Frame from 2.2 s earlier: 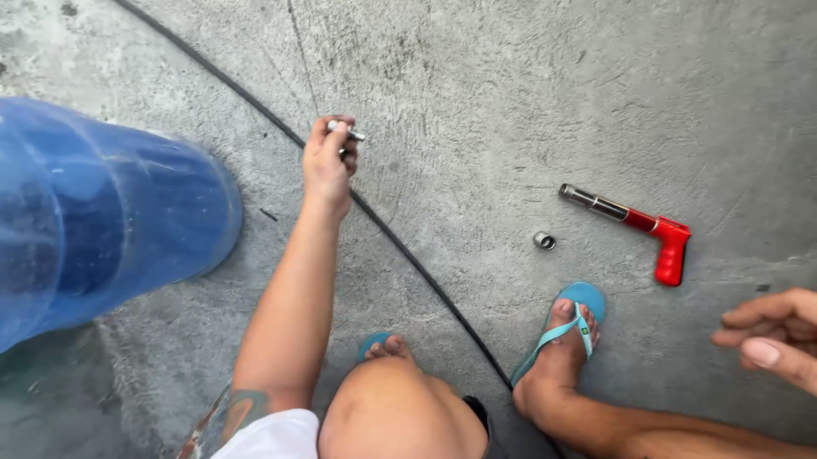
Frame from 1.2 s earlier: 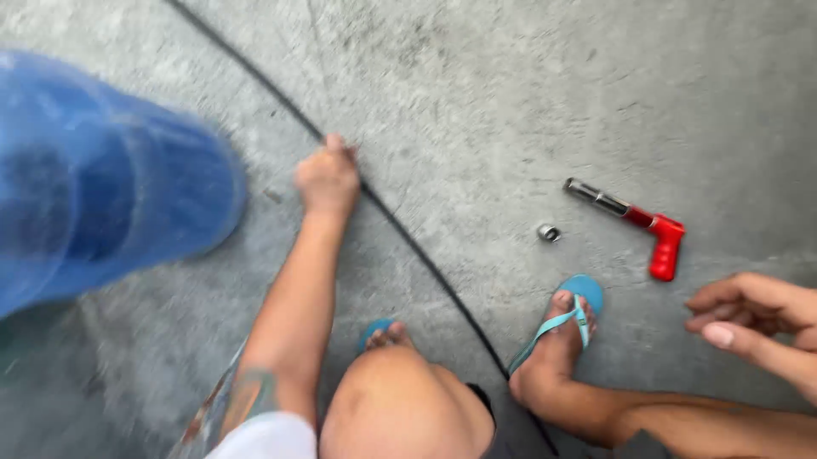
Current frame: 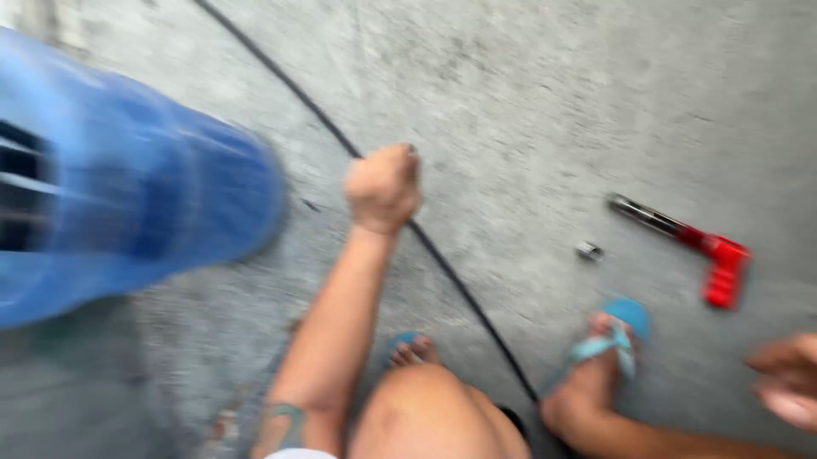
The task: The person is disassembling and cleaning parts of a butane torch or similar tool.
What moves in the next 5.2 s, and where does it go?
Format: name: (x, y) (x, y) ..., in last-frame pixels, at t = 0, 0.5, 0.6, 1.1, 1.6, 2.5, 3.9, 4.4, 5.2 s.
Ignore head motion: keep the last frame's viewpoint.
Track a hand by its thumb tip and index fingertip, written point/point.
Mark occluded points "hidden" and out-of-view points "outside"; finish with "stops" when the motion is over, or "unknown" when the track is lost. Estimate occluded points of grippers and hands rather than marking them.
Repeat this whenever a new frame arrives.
threaded metal nozzle fitting with washer: hidden hidden hidden (651, 175) (666, 305) (755, 381) (323, 25) (445, 105) (707, 216)
small metal hex sleeve nut: hidden hidden hidden hidden (568, 344) (605, 422) (281, 80) (373, 131) (530, 258)
left hand: (382, 157)/(378, 137) (385, 131)/(378, 126) (377, 123)/(370, 113) (656, 119)/(647, 135) (641, 299)/(695, 281) (746, 403)/(744, 363) (360, 40)/(331, 5) (468, 131)/(447, 74) (702, 284)/(669, 182)
right hand: (691, 341)/(684, 313) (694, 346)/(689, 318) (703, 352)/(691, 319) (696, 407)/(688, 349) (706, 393)/(709, 339) (756, 374)/outside (387, 157)/(386, 148) (358, 157)/(362, 135) outside

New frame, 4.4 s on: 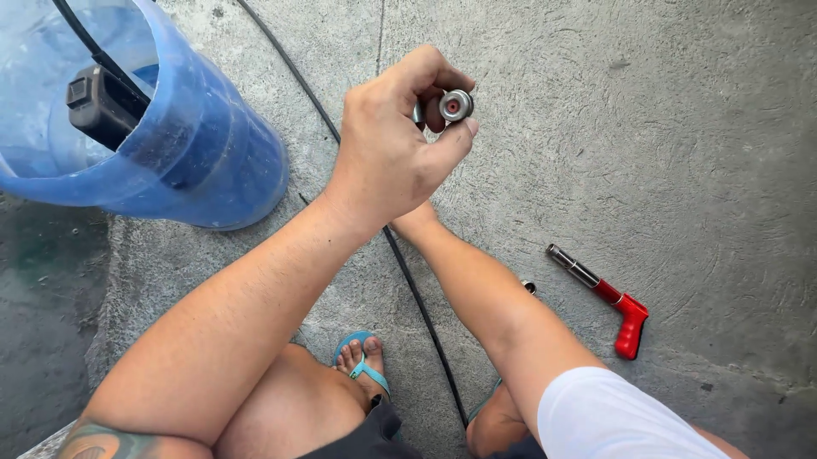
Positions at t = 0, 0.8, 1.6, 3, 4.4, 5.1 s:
red-handled tool with chrome barrel: (606, 292) (606, 292) (606, 292) (606, 292) (581, 272) (570, 259)
threaded metal nozzle fitting with washer: (456, 106) (555, 124) (589, 154) (587, 193) (500, 172) (532, 179)
small metal hex sleeve nut: (417, 115) (490, 150) (512, 179) (513, 200) (464, 179) (488, 179)
small flat-headed metal bolt: hidden (617, 105) (658, 131) (642, 193) (488, 154) (516, 158)
left hand: (466, 121)/(459, 91) (557, 152)/(544, 116) (583, 179)/(566, 142) (587, 227)/(574, 173) (506, 188)/(508, 169) (533, 202)/(538, 170)
right hand: (375, 194)/(380, 182) (630, 120)/(640, 105) (664, 158)/(691, 141) (649, 220)/(660, 162) (575, 286)/(585, 260) (548, 265)/(560, 241)

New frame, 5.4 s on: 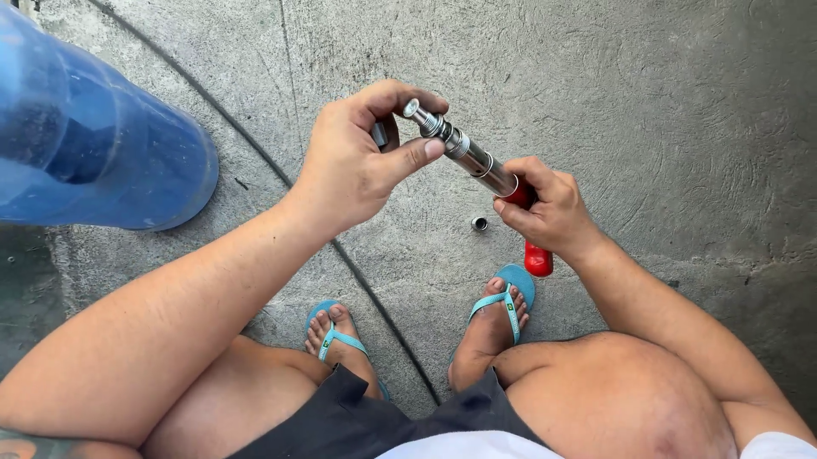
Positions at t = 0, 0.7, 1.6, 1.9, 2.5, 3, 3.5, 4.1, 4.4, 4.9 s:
red-handled tool with chrome barrel: (516, 191) (517, 219) (524, 208) (491, 214) (489, 224) (547, 176) (510, 194) (543, 180) (559, 132) (473, 160)
threaded metal nozzle fitting with washer: (430, 124) (445, 141) (427, 124) (437, 122) (444, 70) (400, 157) (417, 182) (439, 215) (451, 234) (451, 234)
small metal hex sleeve nut: (379, 134) (375, 137) (359, 133) (373, 142) (375, 117) hidden hidden hidden (435, 229) (435, 229)
left hand: (442, 156)/(441, 113) (445, 179)/(453, 129) (434, 155)/(446, 75) (433, 151)/(460, 73) (441, 107)/(434, 27) (409, 171)/(407, 154) (425, 217)/(413, 204) (489, 251)/(515, 178) (518, 194)/(496, 160) (457, 175)/(444, 171)
right hand: (494, 203)/(503, 175) (497, 234)/(487, 206) (506, 224)/(497, 190) (480, 233)/(473, 203) (482, 242)/(454, 199) (543, 161)/(543, 140) (506, 182)/(509, 167) (545, 148)/(560, 141) (678, 118)/(693, 104) (457, 180)/(454, 138)

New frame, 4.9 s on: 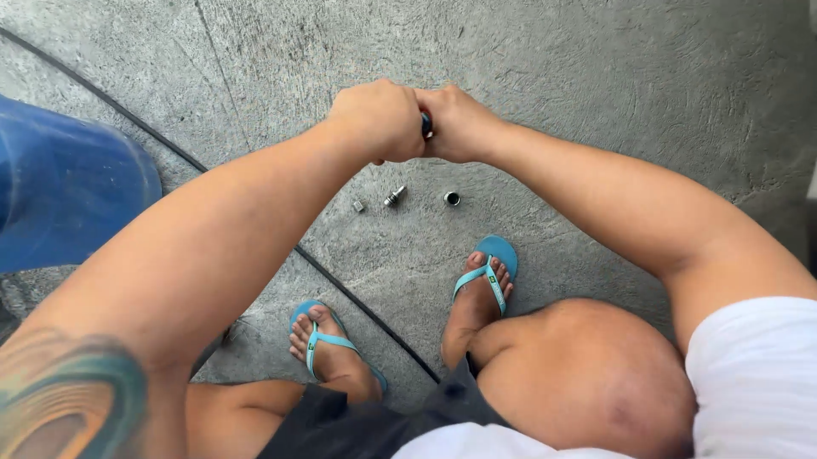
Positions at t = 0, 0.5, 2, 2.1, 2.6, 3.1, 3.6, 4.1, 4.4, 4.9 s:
red-handled tool with chrome barrel: (425, 125) (430, 133) (308, 150) (305, 159) (285, 144) (316, 69) (313, 93) (326, 125) (309, 136) (315, 136)
threaded metal nozzle fitting with washer: (394, 196) (394, 196) (394, 196) (394, 196) (394, 196) (394, 196) (394, 196) (394, 196) (400, 210) (478, 145)
left hand: (408, 145)/(395, 144) (411, 140)/(401, 135) (266, 189)/(300, 188) (259, 196)/(297, 195) (239, 193)/(283, 187) (280, 164)/(293, 122) (282, 163)/(277, 139) (286, 177)/(284, 153) (268, 189)/(268, 166) (227, 186)/(259, 177)
right hand: (412, 150)/(399, 105) (416, 149)/(410, 123) (479, 181)/(439, 109) (482, 208)/(418, 109) (498, 166)/(525, 99) (549, 15)/outside (457, 209)/(448, 190) (419, 206)/(403, 186) (413, 204)/(404, 190) (494, 133)/(481, 107)

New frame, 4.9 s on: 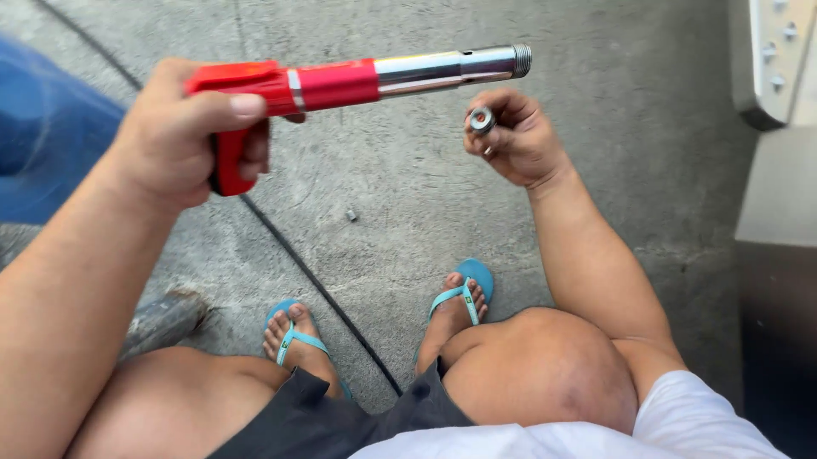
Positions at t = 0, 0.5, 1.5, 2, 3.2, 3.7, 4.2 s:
red-handled tool with chrome barrel: (338, 84) (322, 71) (303, 80) (351, 77) (428, 180) (424, 182) (412, 164)
threaded metal nozzle fitting with washer: (481, 121) (569, 75) outside hidden hidden hidden (584, 10)
small flat-headed metal bolt: hidden hidden (710, 63) hidden outside outside outside
left hand: (249, 103)/(276, 112) (217, 75)/(274, 113) (206, 69)/(279, 121) (278, 67)/(340, 125) (495, 208)/(448, 195) (497, 203)/(458, 193) (493, 154)/(450, 152)
right hand: (491, 134)/(483, 110) (592, 91)/(577, 65) (663, 92)/(650, 25) outside (613, 56)/outside (590, 47)/outside (583, 57)/(590, 38)

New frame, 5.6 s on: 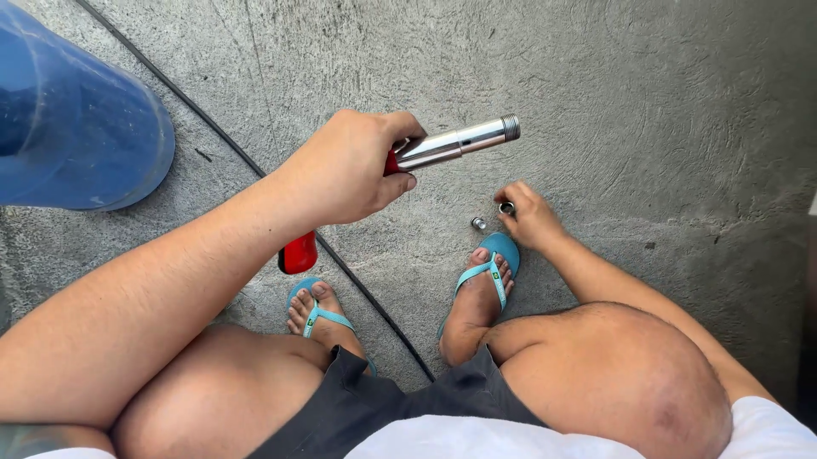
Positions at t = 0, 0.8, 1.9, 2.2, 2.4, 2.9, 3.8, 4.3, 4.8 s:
red-handled tool with chrome barrel: (389, 162) (425, 173) (446, 197) (450, 196) (461, 200) (423, 212) (487, 198) (489, 198) (486, 192)
left hand: (413, 183)/(416, 143) (463, 202)/(470, 150) (446, 221)/(417, 184) (456, 220)/(428, 192) (459, 216)/(446, 180) (480, 235)/(453, 216) (440, 206)/(440, 150) (458, 227)/(451, 178) (460, 224)/(442, 198)
right hand: (502, 215)/(502, 199) (521, 200)/(539, 149) (508, 214)/(508, 231) (507, 211)/(513, 168) (505, 209)/(507, 193) (500, 240)/(523, 201) (536, 232)/(522, 221) (532, 237)/(539, 202) (548, 214)/(553, 163)

